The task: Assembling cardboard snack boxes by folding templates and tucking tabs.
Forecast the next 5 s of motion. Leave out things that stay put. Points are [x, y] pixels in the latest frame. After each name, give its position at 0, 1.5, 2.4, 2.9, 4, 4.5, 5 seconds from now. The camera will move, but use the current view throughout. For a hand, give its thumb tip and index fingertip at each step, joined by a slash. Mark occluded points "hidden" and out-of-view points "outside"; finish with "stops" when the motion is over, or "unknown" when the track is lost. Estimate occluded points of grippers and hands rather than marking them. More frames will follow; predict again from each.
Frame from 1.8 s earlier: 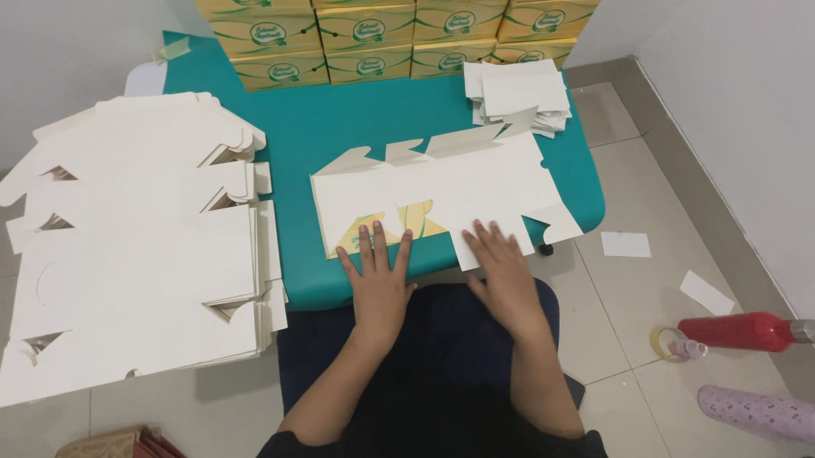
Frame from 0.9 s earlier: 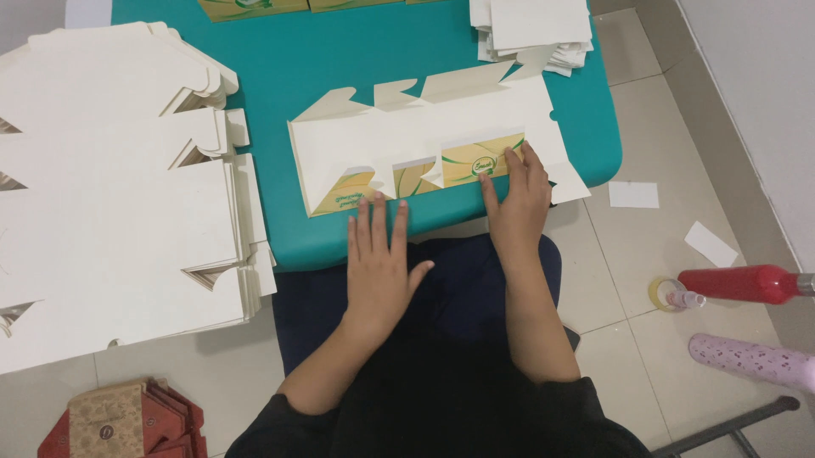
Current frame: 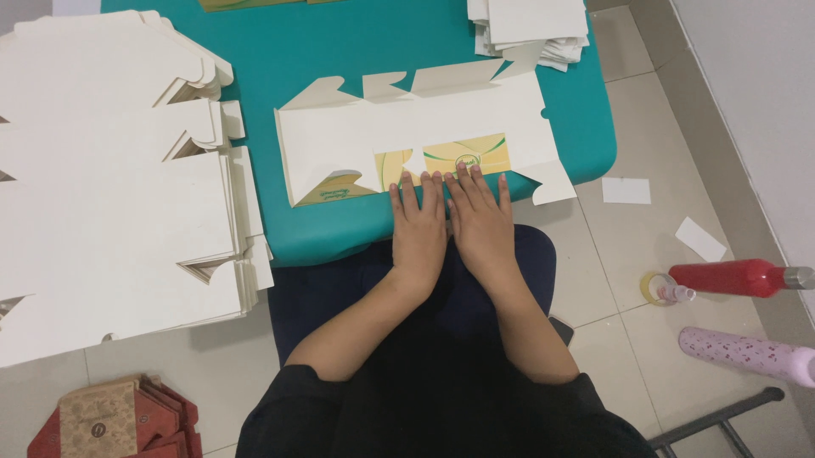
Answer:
left hand: [442, 214]/[436, 175] [448, 238]/[437, 181] [452, 235]/[443, 179] [474, 198]/[425, 135] [461, 175]/[464, 151] [458, 175]/[463, 161] [458, 178]/[463, 165]
right hand: [449, 201]/[446, 174] [539, 157]/[558, 143] [571, 170]/[591, 141] [513, 160]/[521, 148] [512, 151]/[511, 143] [496, 160]/[490, 160] [578, 153]/[621, 119]

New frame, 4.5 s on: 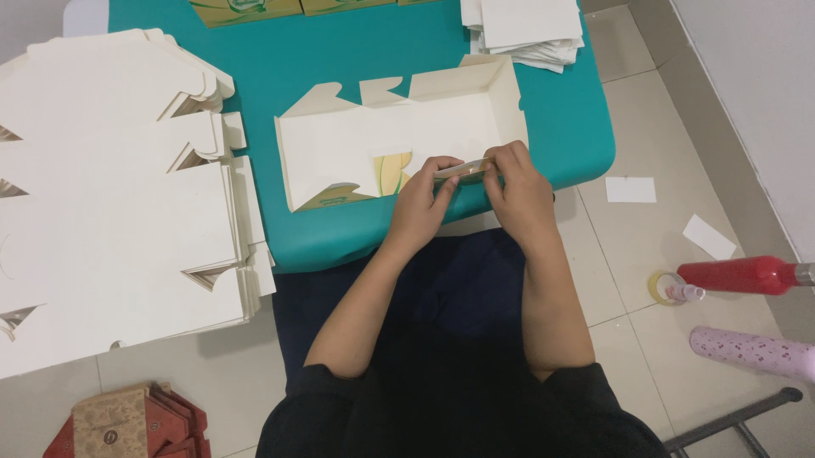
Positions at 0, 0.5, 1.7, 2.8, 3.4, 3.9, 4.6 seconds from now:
yellow and white cardboard snack box: [402, 136] [403, 138] [402, 123] [417, 124] [406, 122] [416, 136] [434, 147]
left hand: [455, 180]/[460, 165] [454, 183]/[459, 169] [433, 169]/[442, 161] [459, 162]/[466, 155] [412, 176]/[418, 174] [416, 212]/[429, 188] [413, 229]/[412, 187]
right hand: [492, 164]/[487, 164] [574, 155]/[616, 120] [477, 156]/[466, 152] [473, 161]/[464, 149] [528, 155]/[527, 127] [517, 184]/[525, 155] [437, 215]/[430, 191]

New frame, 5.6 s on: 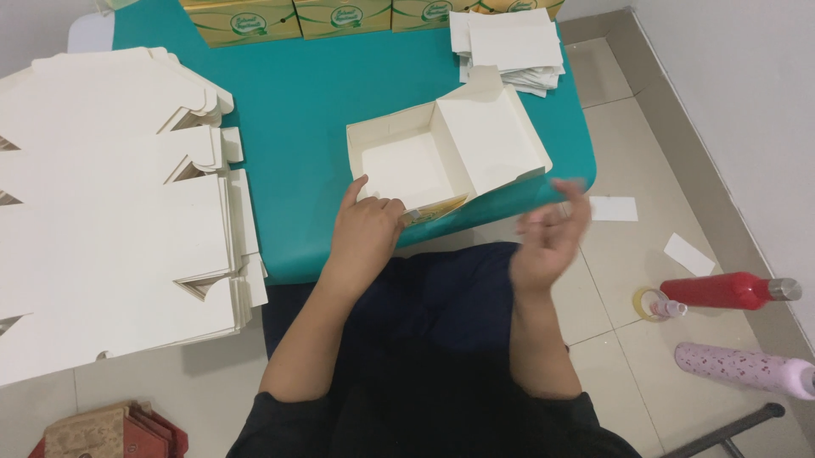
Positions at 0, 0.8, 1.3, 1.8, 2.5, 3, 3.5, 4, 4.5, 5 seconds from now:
left hand: [400, 221]/[395, 216] [406, 223]/[405, 221] [407, 223]/[404, 225] [404, 223]/[400, 220] [406, 223]/[399, 223] [406, 226]/[401, 226] [394, 230]/[384, 216] [399, 223]/[394, 212] [419, 220]/[411, 210] [408, 236]/[415, 167]
right hand: [538, 210]/[576, 180] [432, 206]/[432, 202] [434, 209]/[427, 198] [447, 208]/[425, 197] [442, 215]/[424, 210] [444, 216]/[427, 213] [443, 216]/[427, 213] [441, 216]/[425, 212] [441, 214]/[423, 210] [420, 228]/[413, 210]

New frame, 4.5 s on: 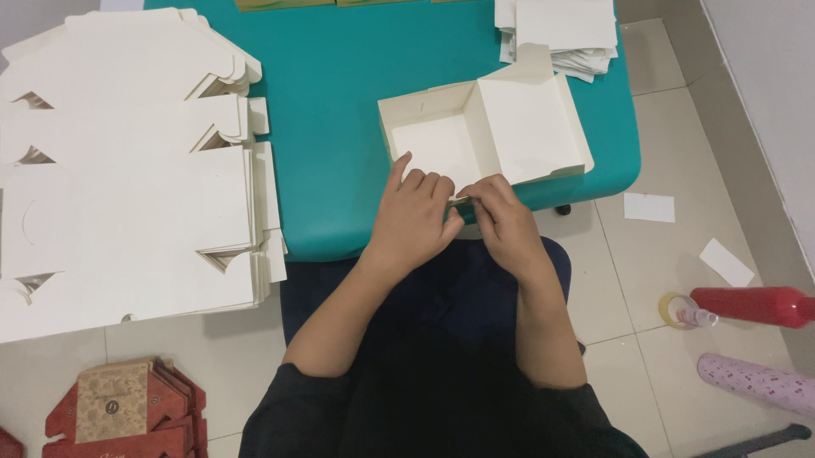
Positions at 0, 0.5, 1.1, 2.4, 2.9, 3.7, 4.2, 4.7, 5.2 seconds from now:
yellow and white cardboard snack box: [481, 131] [486, 133] [406, 116] [395, 99] [396, 100] [393, 104] [386, 97] [390, 101] [392, 105]
folded white paper napkin: [565, 24] [565, 24] [565, 24] [568, 12] [571, 11] [486, 70] [360, 130] [377, 122] outside
folded white paper napkin: hidden hidden hidden hidden [567, 16] [449, 121] [380, 167] [398, 153] [398, 153]
left hand: [454, 207]/[447, 196] [441, 223]/[456, 150] [380, 202]/[347, 156] [395, 196]/[352, 135] [396, 200]/[349, 136] [395, 195]/[351, 138] [391, 194]/[346, 136] [390, 201]/[339, 127] [393, 200]/[336, 130]
right hand: [478, 202]/[459, 196] [456, 215]/[449, 196] [435, 211]/[456, 175] [544, 48]/[555, 13] [565, 40]/[566, 8] [535, 65]/[528, 84] [384, 156]/[385, 148] [410, 134]/[405, 128] outside

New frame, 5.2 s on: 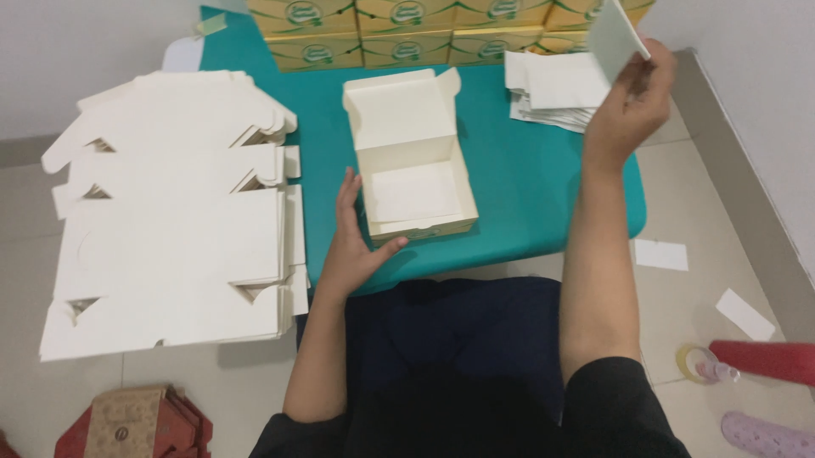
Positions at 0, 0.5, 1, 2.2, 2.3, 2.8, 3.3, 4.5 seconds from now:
yellow and white cardboard snack box: [409, 155] [407, 154] [429, 138] [431, 169] stops
folded white paper napkin: [616, 41] [525, 78] stops
left hand: [408, 240]/[358, 176] [380, 222]/[349, 176] [368, 124]/[378, 118] [391, 156]/[382, 116] [391, 156]/[382, 117] [391, 159]/[382, 120] [387, 155]/[378, 112] [382, 154]/[378, 163]
right hand: [635, 56]/[636, 43] [395, 224]/[396, 219] [507, 60]/[468, 77] [503, 151]/[483, 127] [498, 155]/[479, 130] [490, 160]/[481, 121] [494, 155]/[480, 120] [488, 160]/[479, 119]

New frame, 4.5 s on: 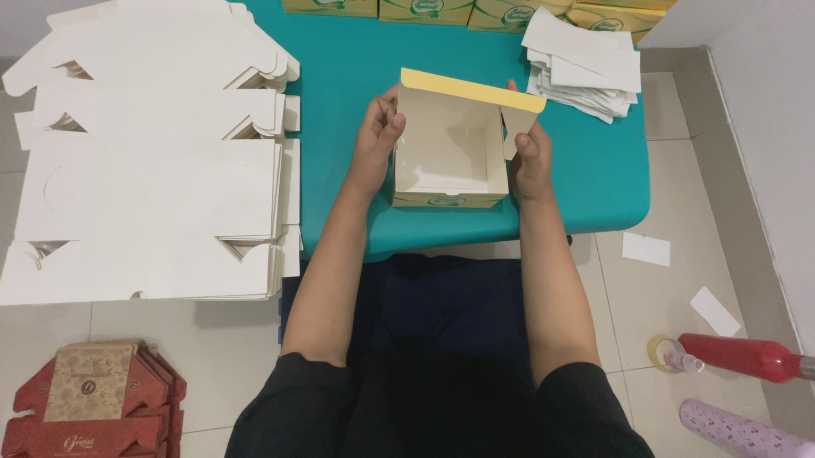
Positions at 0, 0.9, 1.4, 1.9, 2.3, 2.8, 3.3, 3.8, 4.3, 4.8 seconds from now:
left hand: [401, 118]/[394, 129] [395, 113]/[398, 129] [401, 119]/[392, 120] [399, 148]/[415, 104] [412, 189]/[426, 163] [416, 181]/[422, 151] [425, 197]/[400, 148] [415, 181]/[402, 188] [409, 180]/[404, 173] [403, 191]/[402, 189]
right hand: [515, 137]/[506, 92] [516, 140]/[504, 97] [513, 143]/[504, 96] [497, 166]/[499, 113] [512, 195]/[507, 169] [505, 186]/[504, 168] [511, 182]/[506, 167] [509, 185]/[521, 167] [502, 185]/[515, 172] [521, 193]/[509, 180]

